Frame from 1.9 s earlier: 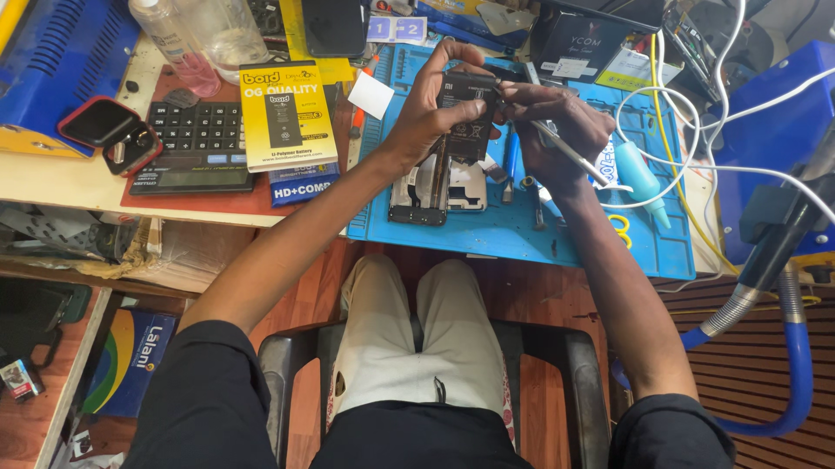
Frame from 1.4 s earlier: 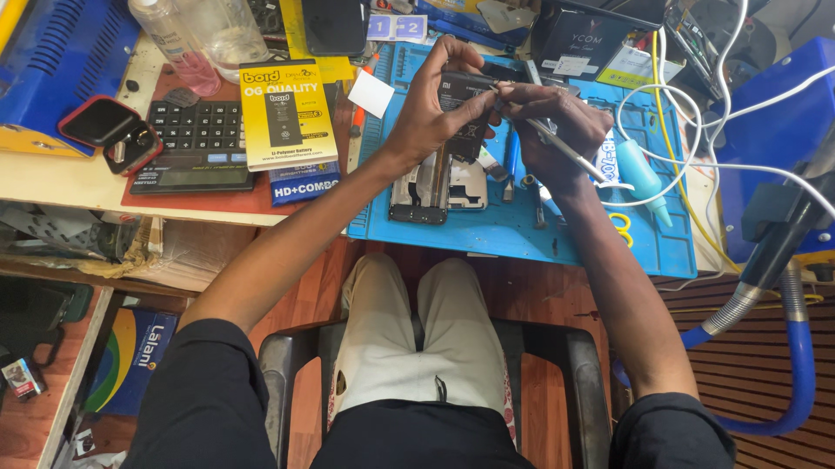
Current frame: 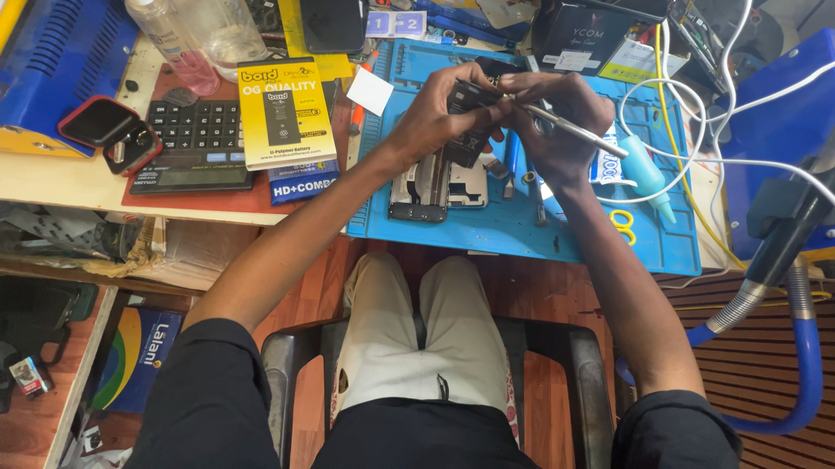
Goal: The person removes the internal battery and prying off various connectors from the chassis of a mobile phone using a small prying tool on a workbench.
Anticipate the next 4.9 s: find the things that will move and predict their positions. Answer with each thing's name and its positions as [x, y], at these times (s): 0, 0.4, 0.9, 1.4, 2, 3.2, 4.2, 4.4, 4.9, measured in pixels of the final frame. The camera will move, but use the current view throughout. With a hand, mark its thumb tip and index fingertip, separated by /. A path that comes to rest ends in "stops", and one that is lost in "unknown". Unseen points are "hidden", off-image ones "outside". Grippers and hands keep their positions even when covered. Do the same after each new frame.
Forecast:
silver pen-shaped tool with white cord: [569, 126] [565, 126] [554, 130] [554, 136] [568, 136] [587, 113] [534, 69] stops
left hand: [499, 112]/[492, 103] [460, 69]/[494, 98] [464, 76]/[487, 98] [466, 79]/[490, 88] [458, 68]/[482, 74] [467, 68]/[475, 71] [473, 72]/[469, 81] [477, 77]/[472, 85] [477, 89]/[470, 92]
right hand: [500, 100]/[525, 97] [494, 104]/[515, 99] [487, 111]/[503, 107] [491, 110]/[505, 109] [509, 104]/[517, 107] [527, 73]/[543, 73] [510, 88]/[504, 91] [504, 93]/[502, 98] [501, 98]/[503, 107]

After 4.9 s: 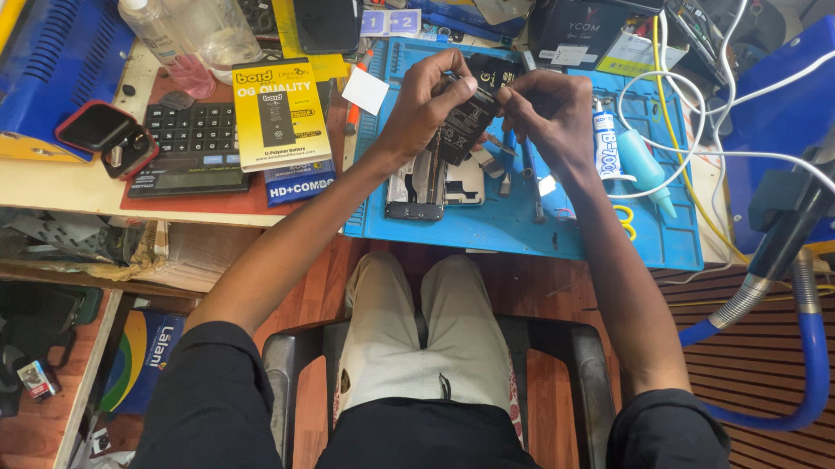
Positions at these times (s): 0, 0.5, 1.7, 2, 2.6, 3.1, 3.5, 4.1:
black phone battery: [466, 124] [471, 126] [474, 129] [480, 119] [476, 113] [495, 55] [489, 49] [457, 35]
left hand: [474, 83]/[467, 87] [483, 88]/[479, 91] [499, 125]/[490, 65] [501, 116]/[480, 68] [493, 118]/[493, 95] [475, 71]/[466, 9] [470, 51]/[463, 9] [473, 72]/[451, 5]
right hand: [499, 93]/[501, 102] [500, 92]/[503, 108] [503, 100]/[501, 110] [509, 86]/[504, 103] [514, 87]/[507, 100] [537, 73]/[531, 84] [514, 87]/[509, 94] [634, 31]/[609, 54]

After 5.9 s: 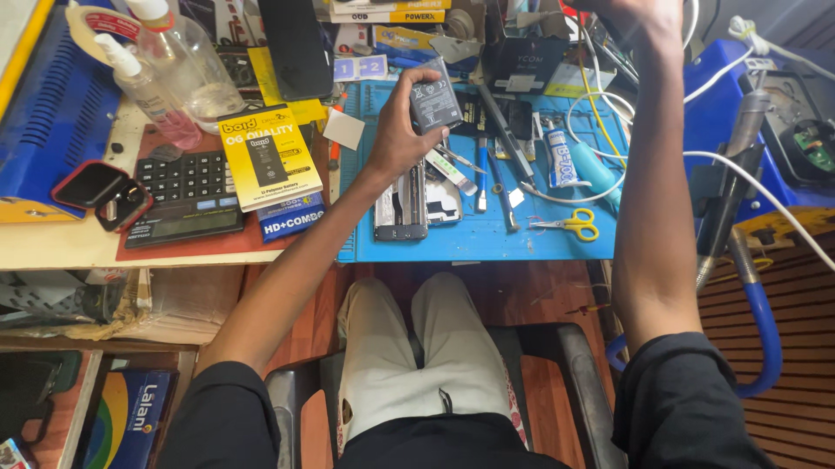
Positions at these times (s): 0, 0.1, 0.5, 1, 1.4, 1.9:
black phone battery: [433, 102] [433, 102] [438, 100] [452, 112] [475, 116] [553, 159]
left hand: [446, 131]/[437, 78] [446, 129]/[436, 77] [449, 129]/[439, 74] [465, 138]/[461, 84] [488, 140]/[487, 95] [563, 187]/[558, 151]

